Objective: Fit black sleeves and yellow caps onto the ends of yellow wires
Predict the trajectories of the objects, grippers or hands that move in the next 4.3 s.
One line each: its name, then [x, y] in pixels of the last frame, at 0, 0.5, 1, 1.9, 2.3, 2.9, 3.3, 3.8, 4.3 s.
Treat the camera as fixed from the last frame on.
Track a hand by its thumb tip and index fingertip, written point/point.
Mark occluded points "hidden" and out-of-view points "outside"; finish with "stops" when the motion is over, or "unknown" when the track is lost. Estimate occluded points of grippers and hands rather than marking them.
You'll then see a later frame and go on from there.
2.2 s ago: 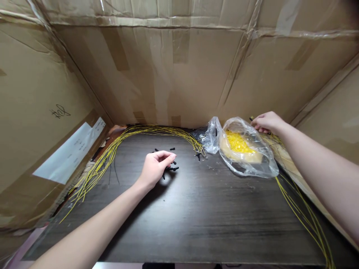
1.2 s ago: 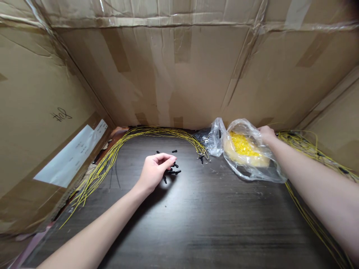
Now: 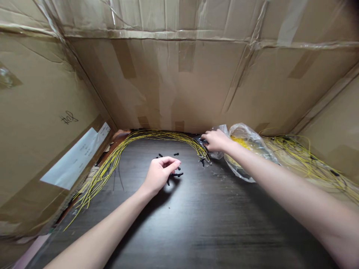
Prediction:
yellow wire: hidden [139, 135] [146, 136] [181, 147] [183, 148] [180, 148] [176, 147] [175, 141] [182, 143]
left hand: [181, 163]/[180, 166] [182, 163]/[181, 166] [183, 164]/[181, 168] [181, 164]/[181, 169] [154, 158]/[153, 153] [146, 153]/[144, 151] [123, 149]/[123, 147] [139, 149]/[137, 150] [152, 154]/[149, 151]
right hand: [205, 144]/[202, 140] [211, 144]/[210, 145] [209, 133]/[208, 135] [248, 106]/[246, 107] [247, 111]/[245, 110] [247, 114]/[248, 111] [250, 114]/[252, 111] [253, 110]/[255, 106] [271, 73]/[274, 63]

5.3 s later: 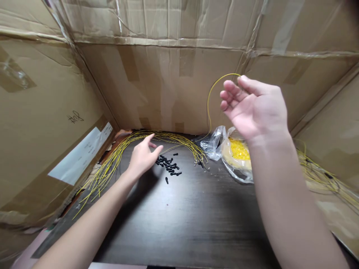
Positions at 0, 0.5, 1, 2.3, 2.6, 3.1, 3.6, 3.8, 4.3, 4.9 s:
yellow wire: [188, 145] [191, 123] [189, 91] [135, 136] [136, 136] [121, 131] [122, 143] [125, 150] stops
right hand: [240, 80]/[240, 80] [237, 81]/[236, 88] [241, 79]/[230, 91] [160, 163]/[161, 136] [171, 132]/[163, 130] [186, 131]/[186, 135] [190, 151]/[189, 154] [187, 153]/[186, 156] [182, 165]/[179, 168] [183, 166]/[180, 169]

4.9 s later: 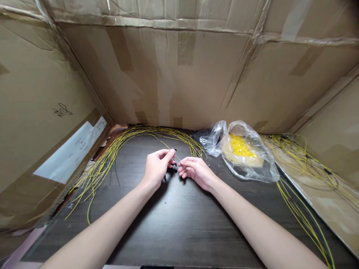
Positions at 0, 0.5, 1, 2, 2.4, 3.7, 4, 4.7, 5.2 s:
left hand: [176, 151]/[176, 154] [173, 150]/[174, 152] [171, 148]/[172, 154] [173, 149]/[174, 153] [179, 154]/[177, 155] stops

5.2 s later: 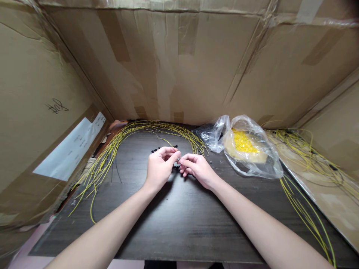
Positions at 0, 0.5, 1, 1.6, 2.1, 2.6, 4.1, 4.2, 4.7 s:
left hand: [181, 152]/[178, 154] [180, 161]/[181, 163] [177, 163]/[178, 166] [178, 165]/[179, 167] [180, 163]/[182, 167] [181, 166]/[180, 169] [179, 162]/[179, 166] stops

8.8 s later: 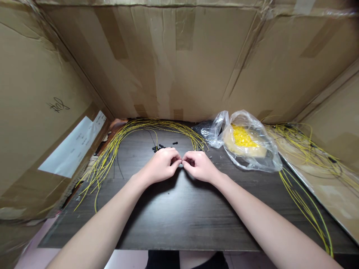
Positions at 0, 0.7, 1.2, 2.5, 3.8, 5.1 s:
left hand: [180, 161]/[180, 165] [180, 160]/[182, 159] [181, 159]/[187, 157] [182, 159]/[186, 161] [184, 161]/[181, 164] [154, 143]/[154, 146]
right hand: [184, 164]/[184, 166] [186, 162]/[186, 166] [187, 160]/[186, 164] [186, 161]/[185, 164] [186, 162]/[187, 164] [178, 170]/[173, 170]

